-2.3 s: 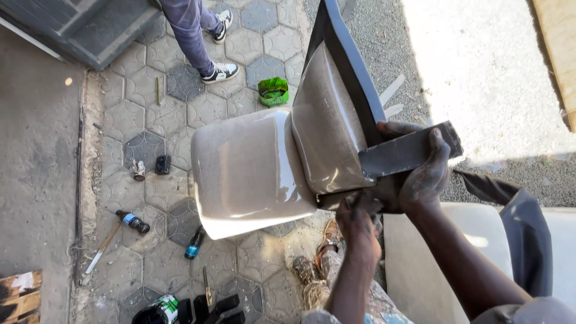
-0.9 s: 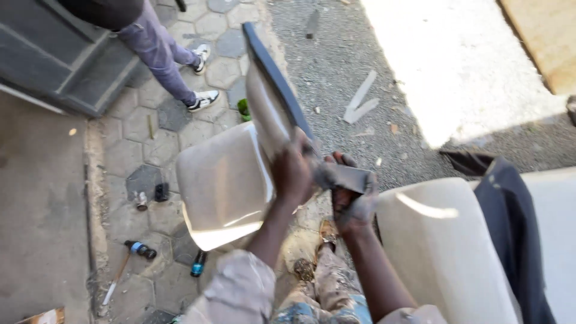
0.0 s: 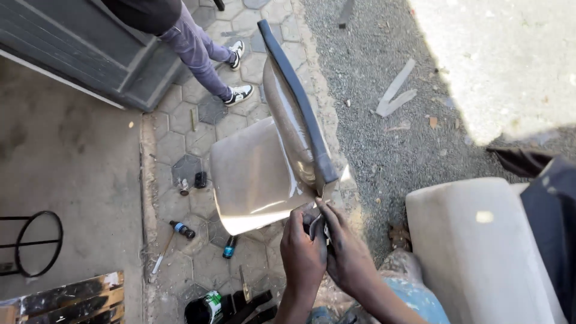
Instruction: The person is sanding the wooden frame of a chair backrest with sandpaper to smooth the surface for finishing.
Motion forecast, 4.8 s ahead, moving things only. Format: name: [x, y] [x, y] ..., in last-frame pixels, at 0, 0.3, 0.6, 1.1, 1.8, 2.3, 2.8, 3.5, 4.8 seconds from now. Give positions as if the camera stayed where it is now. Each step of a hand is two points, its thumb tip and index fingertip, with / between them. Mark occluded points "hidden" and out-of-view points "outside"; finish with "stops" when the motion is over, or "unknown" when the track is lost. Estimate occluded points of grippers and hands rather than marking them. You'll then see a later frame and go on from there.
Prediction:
dark rectangular sandpaper strip: [319, 232] [399, 216] [396, 225] [301, 163] [299, 144] [299, 144] [298, 147] [293, 151] [291, 150]
folded gray sandpaper: [322, 221] [389, 181] [400, 173] [350, 169] [349, 168] [351, 161] [351, 159] [354, 161] [353, 154]
left hand: [322, 220]/[314, 218] [393, 196]/[387, 188] [395, 202]/[384, 200] [300, 158]/[297, 167] [295, 142]/[294, 146] [295, 143]/[296, 151] [293, 145]/[289, 148] [288, 150]/[287, 155] [289, 148]/[279, 157]
right hand: [328, 247]/[324, 200] [389, 198]/[378, 172] [398, 171]/[386, 172] [345, 170]/[341, 162] [348, 170]/[342, 157] [354, 167]/[343, 154] [356, 169]/[342, 155] [361, 169]/[342, 155] [359, 161]/[340, 148]

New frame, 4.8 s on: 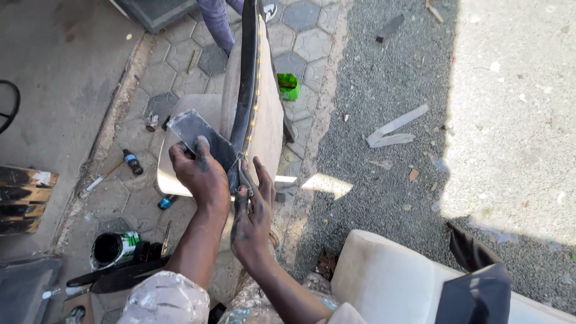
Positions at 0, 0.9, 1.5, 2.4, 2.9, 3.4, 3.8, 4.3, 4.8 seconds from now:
folded gray sandpaper: [246, 180] [262, 190] [259, 184] [259, 181] [259, 185] [260, 181] [263, 174] [251, 192] [244, 207]
right hand: [243, 192]/[240, 166] [268, 186]/[263, 179] [241, 169]/[251, 165] [245, 180]/[252, 181] [243, 175]/[248, 176] [242, 179]/[251, 174] [243, 172]/[256, 167] [239, 186]/[244, 177] [236, 194]/[234, 187]

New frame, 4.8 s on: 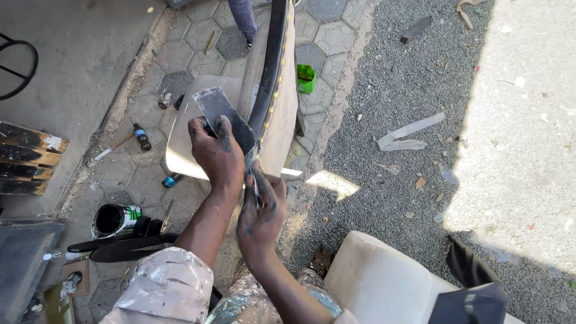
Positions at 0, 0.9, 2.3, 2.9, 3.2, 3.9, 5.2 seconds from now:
dark rectangular sandpaper strip: [225, 121] [222, 200] [304, 204] stops
folded gray sandpaper: [256, 186] [246, 209] [244, 106] [263, 33] [247, 76] [214, 168] [211, 153]
left hand: [216, 116]/[212, 122] [200, 194]/[179, 190] [254, 104]/[249, 110] [274, 40]/[256, 19] unknown
right hand: [250, 173]/[248, 165] [242, 205]/[246, 198] [231, 190]/[263, 162] [204, 194]/[237, 161] [244, 98]/[259, 65] [254, 116]/[270, 96] [221, 147]/[240, 127]

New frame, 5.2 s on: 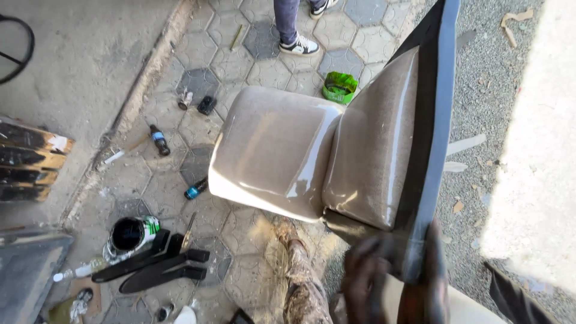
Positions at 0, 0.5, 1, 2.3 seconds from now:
folded gray sandpaper: [383, 248] [362, 276] [448, 291] [462, 304]
left hand: [381, 266]/[389, 244] [358, 277]/[361, 265] [462, 287]/[436, 275] [467, 228]/[445, 238]
right hand: [433, 261]/[434, 223] outside/[446, 256] outside/[474, 295] [461, 316]/[479, 291]

